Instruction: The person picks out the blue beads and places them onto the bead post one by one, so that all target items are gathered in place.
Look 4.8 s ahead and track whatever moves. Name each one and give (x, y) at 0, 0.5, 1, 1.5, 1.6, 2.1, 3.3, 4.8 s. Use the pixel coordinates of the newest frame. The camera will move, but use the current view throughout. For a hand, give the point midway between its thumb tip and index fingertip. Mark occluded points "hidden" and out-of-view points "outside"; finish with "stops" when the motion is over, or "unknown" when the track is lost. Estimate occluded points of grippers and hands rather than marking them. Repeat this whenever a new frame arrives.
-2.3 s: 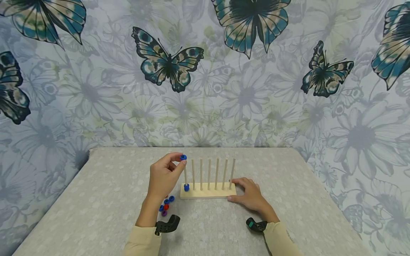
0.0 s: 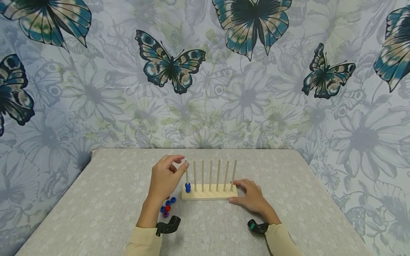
left hand: (182, 160) (179, 160) (176, 160) (167, 165) (166, 167) (157, 177) (148, 189) (152, 199)

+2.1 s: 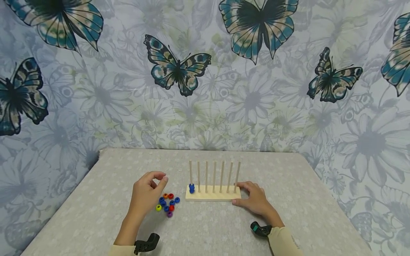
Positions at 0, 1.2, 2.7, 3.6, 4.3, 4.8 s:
left hand: (162, 176) (154, 189) (157, 198) stops

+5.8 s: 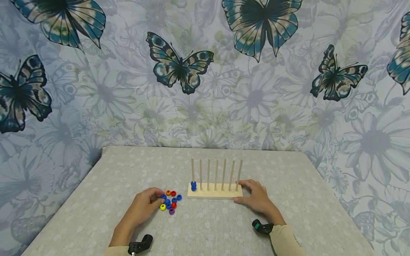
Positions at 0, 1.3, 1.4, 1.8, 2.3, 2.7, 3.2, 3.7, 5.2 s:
blue bead: (164, 197) (161, 191) (161, 190) (159, 186) (159, 182) (159, 177) (161, 166) (168, 157) (185, 151)
left hand: (159, 197) (157, 192) (157, 191) (155, 187) (155, 181) (155, 177) (157, 166) (164, 158) (181, 153)

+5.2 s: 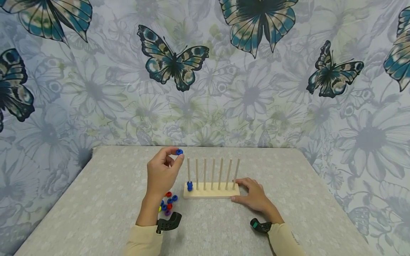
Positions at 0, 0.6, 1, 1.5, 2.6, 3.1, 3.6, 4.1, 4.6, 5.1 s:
blue bead: (180, 151) (185, 154) (186, 154) (187, 155) (188, 158) (189, 159) (189, 159) (190, 169) (190, 183) (190, 183)
left hand: (177, 153) (182, 155) (183, 155) (184, 156) (185, 158) (185, 159) (185, 160) (185, 159) (183, 158) (180, 156)

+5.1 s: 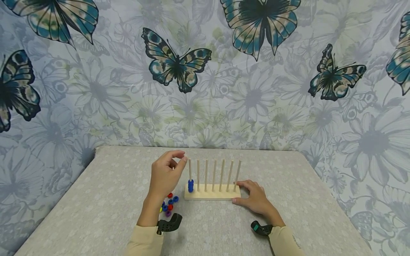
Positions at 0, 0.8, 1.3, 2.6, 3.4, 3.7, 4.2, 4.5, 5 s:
left hand: (181, 156) (180, 153) (169, 166) (158, 193) (156, 200) stops

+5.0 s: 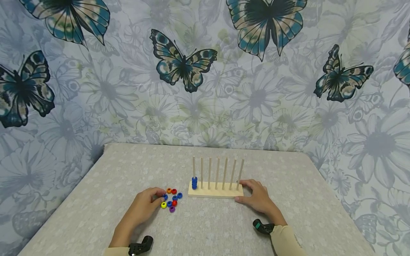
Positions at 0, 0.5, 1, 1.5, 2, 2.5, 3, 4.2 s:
blue bead: (165, 198) (165, 197) (165, 197) (165, 197) (164, 197) (165, 196) (163, 195) (155, 180)
left hand: (160, 196) (160, 196) (160, 196) (160, 196) (160, 196) (160, 196) (159, 194) (151, 180)

